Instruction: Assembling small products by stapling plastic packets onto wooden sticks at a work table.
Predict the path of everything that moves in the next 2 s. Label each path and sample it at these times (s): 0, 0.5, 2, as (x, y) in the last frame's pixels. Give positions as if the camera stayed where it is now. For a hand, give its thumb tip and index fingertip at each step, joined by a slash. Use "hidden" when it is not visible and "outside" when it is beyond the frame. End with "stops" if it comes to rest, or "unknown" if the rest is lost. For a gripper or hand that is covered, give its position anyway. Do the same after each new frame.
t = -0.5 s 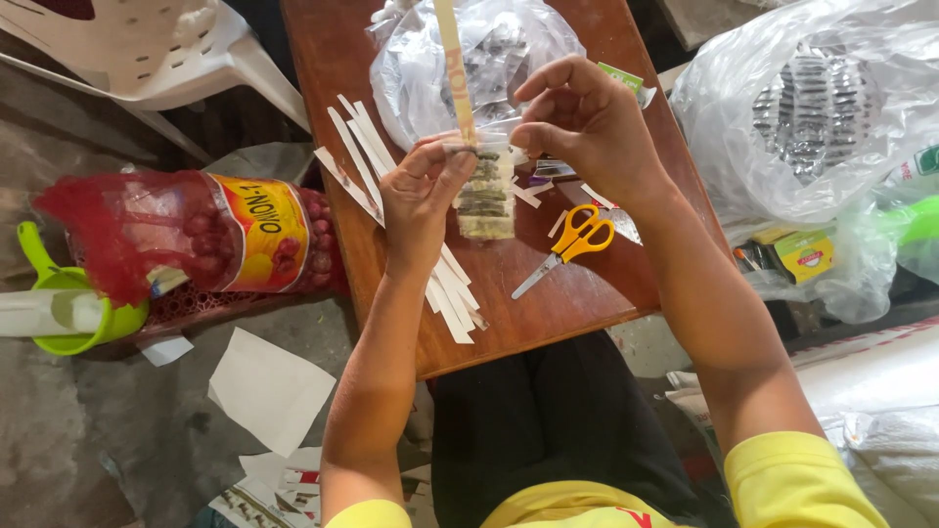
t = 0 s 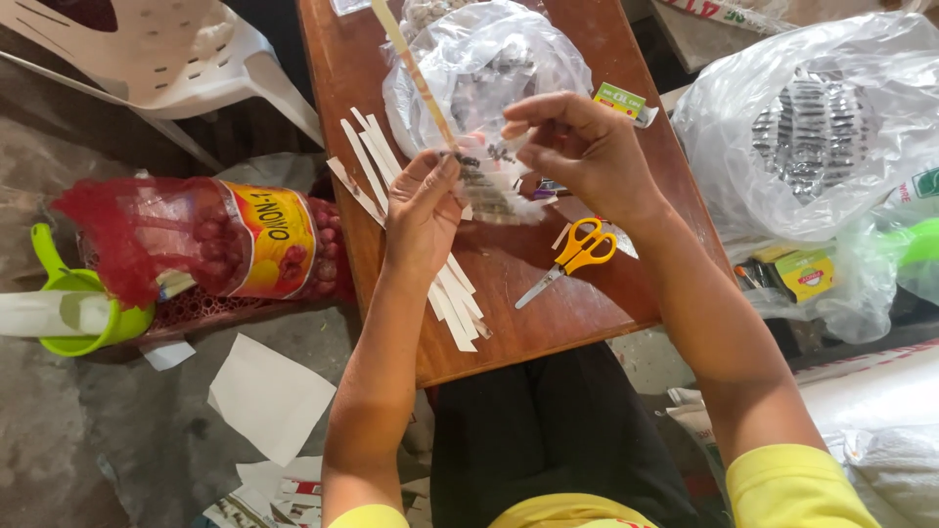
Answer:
long thin wooden stick: (415, 76) (416, 76) (436, 89)
right hand: (516, 154)/(510, 118) (517, 159)/(521, 90) (501, 161)/(499, 130)

